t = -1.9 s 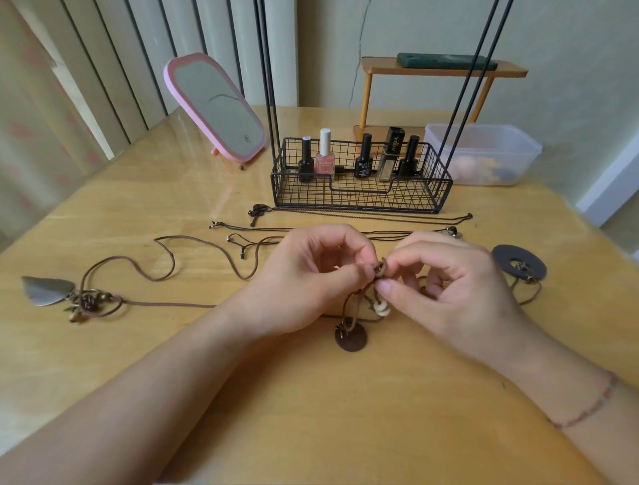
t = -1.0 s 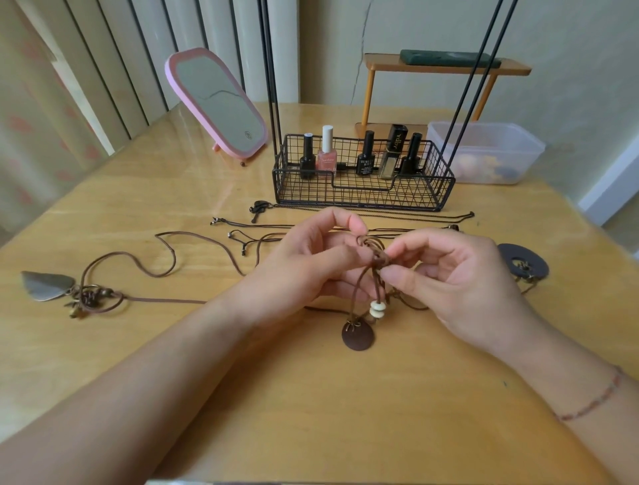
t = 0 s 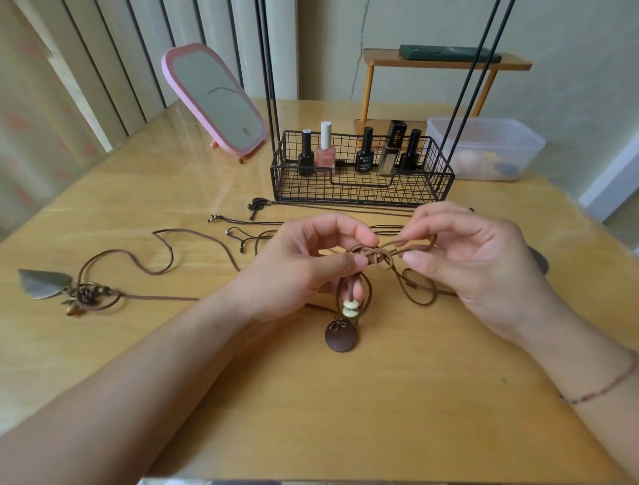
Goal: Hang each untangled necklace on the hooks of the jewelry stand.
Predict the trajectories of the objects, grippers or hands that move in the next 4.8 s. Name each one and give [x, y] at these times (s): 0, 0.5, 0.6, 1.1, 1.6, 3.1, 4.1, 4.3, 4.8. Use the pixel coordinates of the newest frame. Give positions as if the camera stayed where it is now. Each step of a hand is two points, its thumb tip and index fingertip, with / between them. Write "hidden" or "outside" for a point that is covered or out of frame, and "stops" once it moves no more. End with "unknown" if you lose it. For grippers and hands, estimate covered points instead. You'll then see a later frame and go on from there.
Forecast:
tangled brown cord necklaces with pendants: [369, 264] [366, 266] [366, 266] [369, 263] [373, 272] [378, 269] [352, 264] [349, 256] [383, 260]
left hand: [370, 264]/[374, 247] [364, 256]/[368, 247] [361, 253]/[366, 244] [373, 257]/[369, 245] [371, 259]/[372, 248] [400, 269]/[369, 286] [357, 212]/[369, 228] [333, 200]/[348, 220] [322, 210]/[334, 229]
right hand: [400, 267]/[402, 241] [381, 280]/[378, 253] [385, 277]/[381, 253] [398, 250]/[401, 245] [395, 260]/[380, 250] [386, 256]/[373, 258] [371, 274]/[367, 249] [395, 254]/[389, 269] [421, 235]/[414, 253]

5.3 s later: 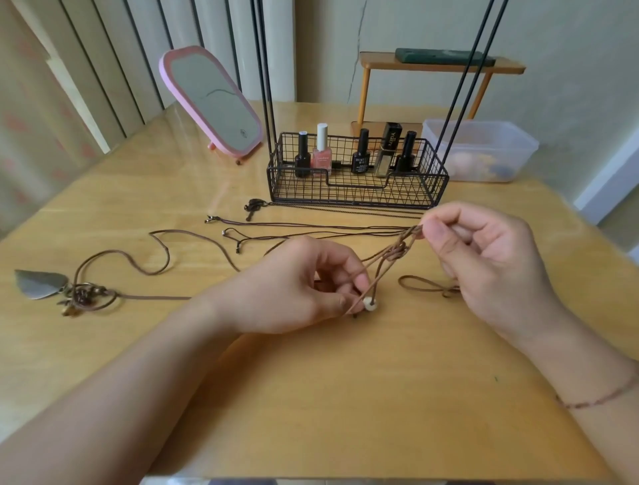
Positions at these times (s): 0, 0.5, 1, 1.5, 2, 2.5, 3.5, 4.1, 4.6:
tangled brown cord necklaces with pendants: [389, 256] [390, 258] [389, 254] [388, 278] [373, 268] [376, 265] [383, 269] [394, 254] [414, 272]
left hand: [351, 297]/[363, 294] [327, 215]/[317, 238] [337, 244]/[323, 253] [380, 261]/[389, 275] [366, 265]/[364, 264] [377, 280]/[382, 253] [371, 270]/[372, 264] [350, 256]/[343, 248] [270, 304]/[275, 253]
right hand: [418, 222]/[413, 235] [425, 226]/[420, 248] [432, 251]/[414, 248] [394, 254]/[395, 251] [405, 258]/[395, 266] [418, 252]/[412, 260] [406, 271]/[407, 263] [411, 253]/[401, 246] [488, 186]/[475, 223]

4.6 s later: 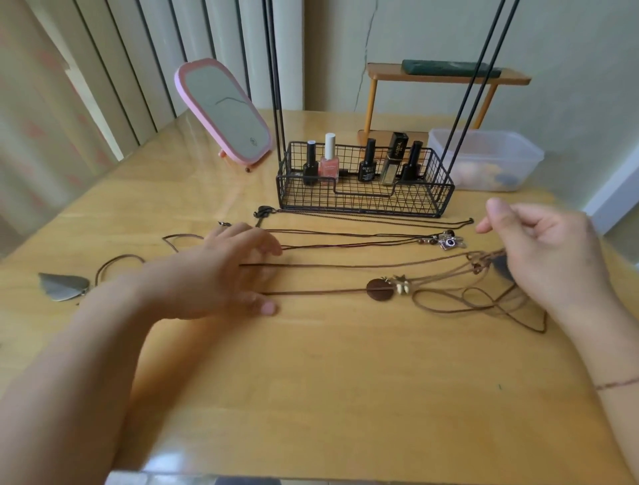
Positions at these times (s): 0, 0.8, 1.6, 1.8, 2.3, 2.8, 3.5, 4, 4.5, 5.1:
tangled brown cord necklaces with pendants: [419, 280] [405, 287] [454, 272] [447, 270] [449, 271] [444, 279] [415, 277] [459, 273] [433, 270] [456, 279]
left hand: [279, 309]/[284, 259] [138, 288]/[130, 288] [405, 308]/[411, 262] [397, 304]/[406, 254] [388, 267]/[389, 261] [404, 276]/[394, 279] [399, 302]/[392, 303] [399, 289]/[395, 251] [394, 293]/[424, 278] [400, 275]/[401, 265]
right hand: [492, 197]/[480, 233] [467, 208]/[463, 241] [537, 232]/[545, 213] [550, 221]/[559, 205] [538, 215]/[526, 208] [502, 226]/[483, 238] [426, 263]/[427, 267] [532, 234]/[512, 237] [449, 226]/[442, 226] [523, 211]/[496, 220]

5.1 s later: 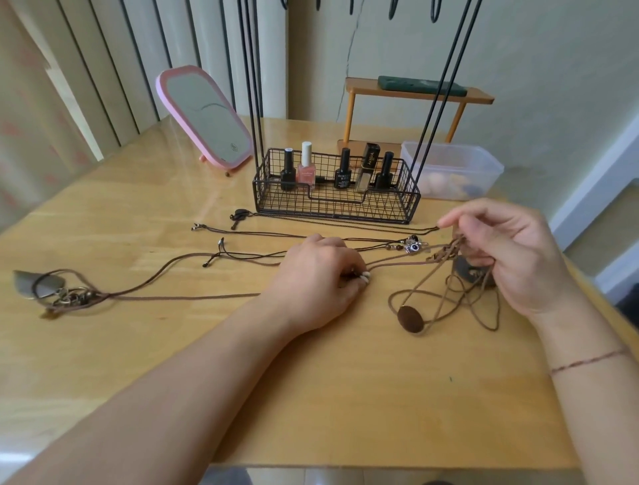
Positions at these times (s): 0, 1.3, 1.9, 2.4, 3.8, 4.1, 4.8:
tangled brown cord necklaces with pendants: [414, 278] [405, 255] [387, 257] [376, 245] [376, 239] [367, 243] [353, 257]
left hand: [367, 275]/[369, 266] [389, 237]/[391, 256] [376, 247]/[385, 258] [377, 239]/[377, 238] [376, 244]/[373, 236] [354, 233]/[357, 228] [352, 236]/[353, 229]
right hand: [466, 215]/[445, 224] [422, 255]/[420, 236] [392, 254]/[398, 250] [354, 306]/[364, 310] [428, 225]/[411, 301] [442, 224]/[409, 274] [378, 278]/[381, 281]

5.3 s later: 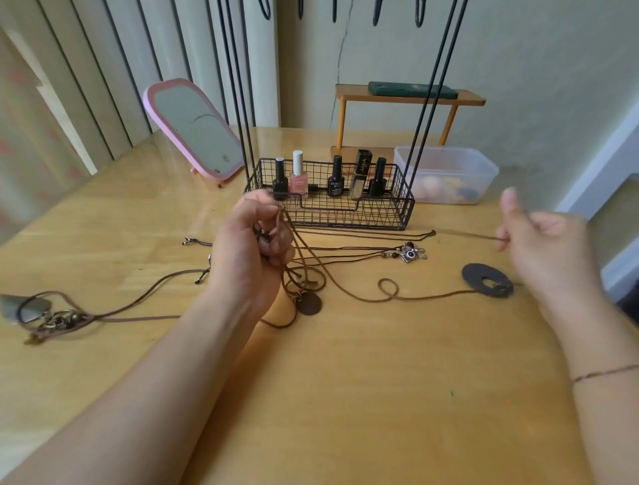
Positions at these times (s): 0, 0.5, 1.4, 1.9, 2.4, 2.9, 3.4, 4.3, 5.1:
tangled brown cord necklaces with pendants: [302, 262] [320, 259] [361, 253] [370, 265] [372, 268] [369, 262] [370, 264] [372, 274] [378, 271]

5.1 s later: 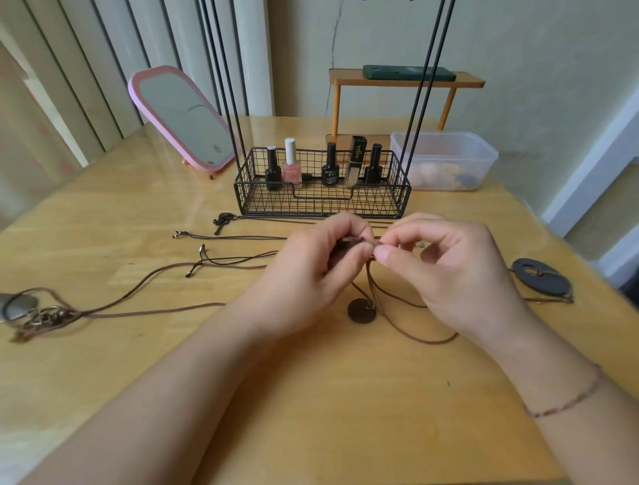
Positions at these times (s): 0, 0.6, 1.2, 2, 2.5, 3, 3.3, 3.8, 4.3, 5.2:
tangled brown cord necklaces with pendants: [371, 260] [376, 253] [356, 255] [400, 258] [417, 270] [417, 285] [417, 285] [391, 262] [395, 277] [392, 272]
left hand: [370, 246]/[369, 252] [378, 239]/[382, 238] [340, 220]/[343, 215] [384, 244]/[387, 254] [411, 296]/[400, 281] [412, 263]/[411, 260] [412, 267]/[414, 271] [368, 237]/[369, 245] [371, 259]/[380, 261] [378, 246]/[374, 242]
right hand: [368, 253]/[373, 255] [478, 222]/[470, 273] [424, 220]/[417, 273] [458, 172]/[497, 120] [513, 157]/[512, 112] [451, 189]/[460, 123] [485, 177]/[491, 118] [449, 202]/[436, 175] [412, 249]/[410, 255] [401, 220]/[404, 225]

